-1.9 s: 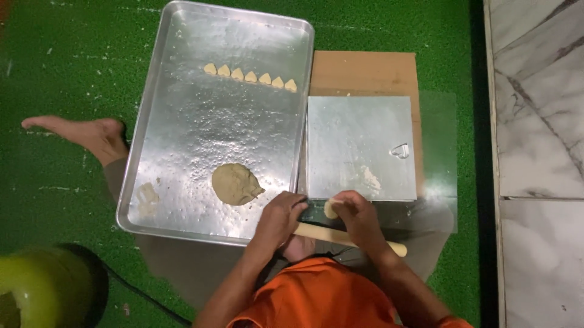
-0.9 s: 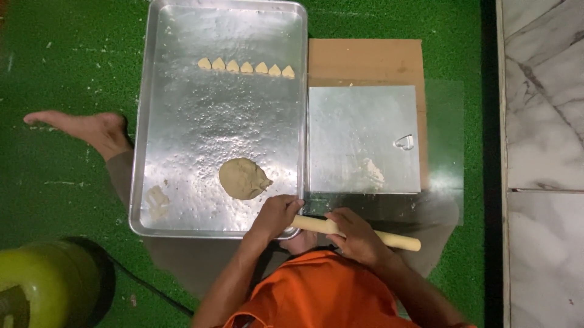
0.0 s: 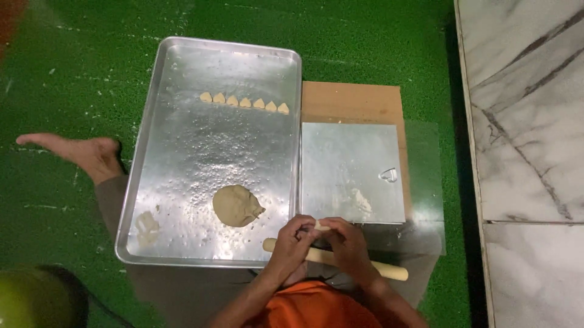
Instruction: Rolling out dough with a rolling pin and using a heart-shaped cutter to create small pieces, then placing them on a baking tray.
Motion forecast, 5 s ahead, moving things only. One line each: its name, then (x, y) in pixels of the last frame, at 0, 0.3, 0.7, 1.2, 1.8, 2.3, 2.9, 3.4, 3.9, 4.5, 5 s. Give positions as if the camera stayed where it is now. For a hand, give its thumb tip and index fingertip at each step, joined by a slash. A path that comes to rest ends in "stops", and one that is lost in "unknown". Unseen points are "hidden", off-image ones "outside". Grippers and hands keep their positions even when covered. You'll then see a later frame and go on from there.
small piece of dough: (320, 226) (317, 225) (320, 229) (323, 220) (325, 221) (325, 215) (320, 220) (317, 227) stops
left hand: (316, 235)/(317, 226) (310, 228)/(314, 225) (310, 230)/(316, 229) (316, 228)/(320, 216) (317, 226)/(324, 216) (322, 222)/(318, 208) (317, 220)/(316, 214) (313, 226)/(313, 216) (316, 227)/(317, 224) (314, 223)/(317, 219) (314, 227)/(315, 219)
right hand: (325, 232)/(321, 224) (327, 227)/(320, 222) (325, 233)/(326, 229) (330, 226)/(326, 212) (331, 225)/(325, 215) (321, 224)/(327, 204) (324, 224)/(324, 215) (326, 223)/(324, 224) (325, 225)/(321, 223) (325, 225)/(328, 221) (318, 230)/(319, 221)

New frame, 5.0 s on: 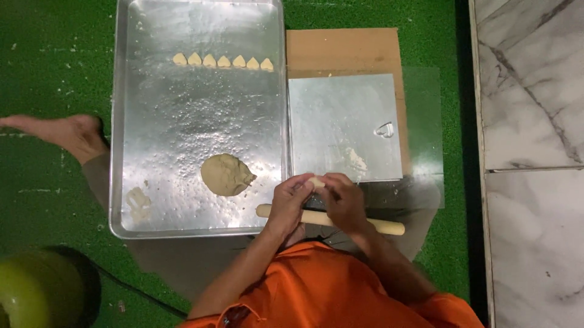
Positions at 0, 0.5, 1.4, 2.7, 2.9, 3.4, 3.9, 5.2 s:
right hand: (317, 187)/(317, 177) (316, 186)/(318, 177) (323, 189)/(321, 187) (319, 187)/(329, 167) (323, 187)/(329, 172) (326, 187)/(333, 167) (326, 185)/(334, 163) (327, 174)/(324, 169)

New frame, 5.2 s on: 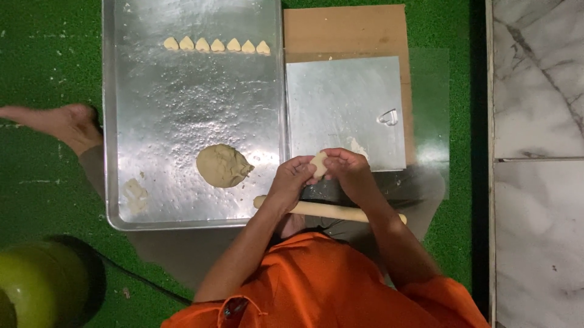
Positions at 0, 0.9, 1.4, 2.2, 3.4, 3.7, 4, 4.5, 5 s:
small piece of dough: (318, 165) (317, 176) (322, 162) (320, 151) stops
wooden rolling pin: (330, 210) (330, 210) (330, 210) (336, 212) (337, 147) (337, 139) (336, 135) (337, 146) (339, 161)
left hand: (315, 167)/(316, 160) (313, 173)/(315, 164) (318, 165)/(316, 155) (308, 222)/(306, 195) (310, 138)/(306, 114) (310, 118)/(303, 96) (305, 106)/(297, 88) (305, 138)/(298, 121) (303, 163)/(297, 144)
right hand: (326, 162)/(323, 156) (326, 183)/(320, 178) (343, 160)/(342, 157) (347, 224)/(346, 209) (369, 135)/(369, 115) (368, 123)/(372, 99) (371, 117)/(377, 92) (361, 140)/(368, 116) (361, 168)/(368, 145)

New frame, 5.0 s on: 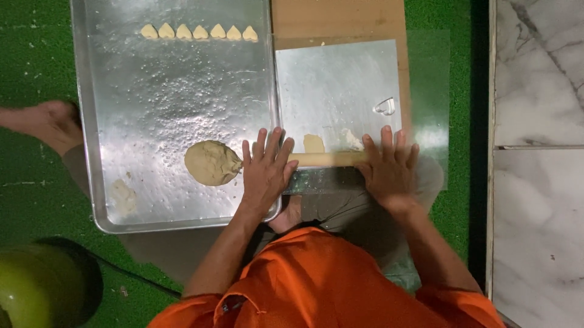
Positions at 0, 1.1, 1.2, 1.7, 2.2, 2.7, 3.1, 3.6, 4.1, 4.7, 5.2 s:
small piece of dough: (314, 145) (314, 145) (314, 145) (314, 145) (316, 148) (318, 149) (328, 122) (318, 135) stops
wooden rolling pin: (334, 159) (331, 140) (332, 145) (336, 165) (338, 182) (337, 196) (343, 202) (344, 171) (336, 153) (337, 135) (337, 121)
left hand: (298, 159)/(291, 139) (296, 123)/(288, 105) (296, 136)/(288, 118) (291, 173)/(290, 158) (309, 141)/(310, 126) (315, 141)/(314, 143) (323, 129)/(323, 130) (299, 181)/(301, 164) (296, 136)/(288, 139) (290, 104)/(286, 84) (292, 72)/(284, 53)
right hand: (358, 162)/(367, 137) (358, 125)/(374, 97) (357, 136)/(373, 108) (362, 170)/(372, 153) (363, 188)/(370, 175) (375, 198)/(381, 184) (379, 203)/(388, 189) (374, 179)/(383, 163) (367, 162)/(377, 151) (374, 124)/(383, 94) (380, 94)/(396, 66)

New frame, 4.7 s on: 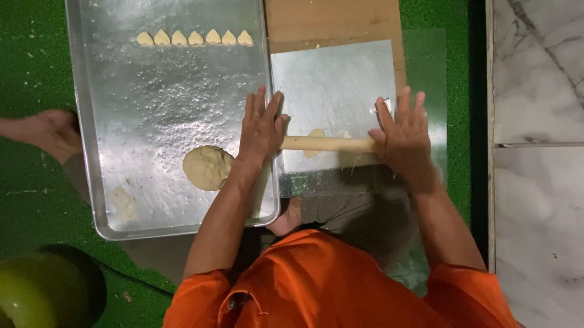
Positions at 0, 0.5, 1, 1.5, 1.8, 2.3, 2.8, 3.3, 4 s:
wooden rolling pin: (332, 144) (332, 128) (332, 150) (333, 132) (332, 146) (330, 150) (329, 133) (333, 159) (342, 182)
left hand: (283, 113)/(279, 92) (285, 80)/(276, 61) (283, 124)/(272, 107) (285, 89)/(277, 71) (284, 119)/(275, 102) (284, 129)/(273, 106) (283, 87)/(268, 62) (284, 150)/(273, 124) (284, 194)/(281, 174)
right hand: (369, 131)/(377, 100) (375, 100)/(390, 71) (367, 141)/(381, 109) (372, 101)/(391, 72) (367, 134)/(385, 102) (367, 138)/(382, 108) (373, 105)/(394, 76) (364, 165)/(384, 132) (376, 127)/(400, 104)

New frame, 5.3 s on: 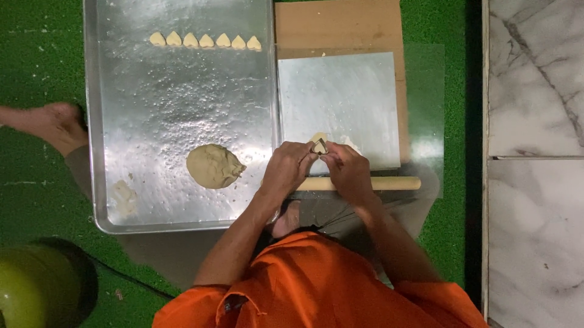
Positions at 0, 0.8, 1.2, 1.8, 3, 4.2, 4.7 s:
right hand: (323, 154)/(326, 149) (322, 151)/(325, 145) (339, 150)/(337, 145) (323, 147)/(324, 139) (323, 144)/(332, 154) (331, 146)/(323, 136) (315, 164)/(317, 160)

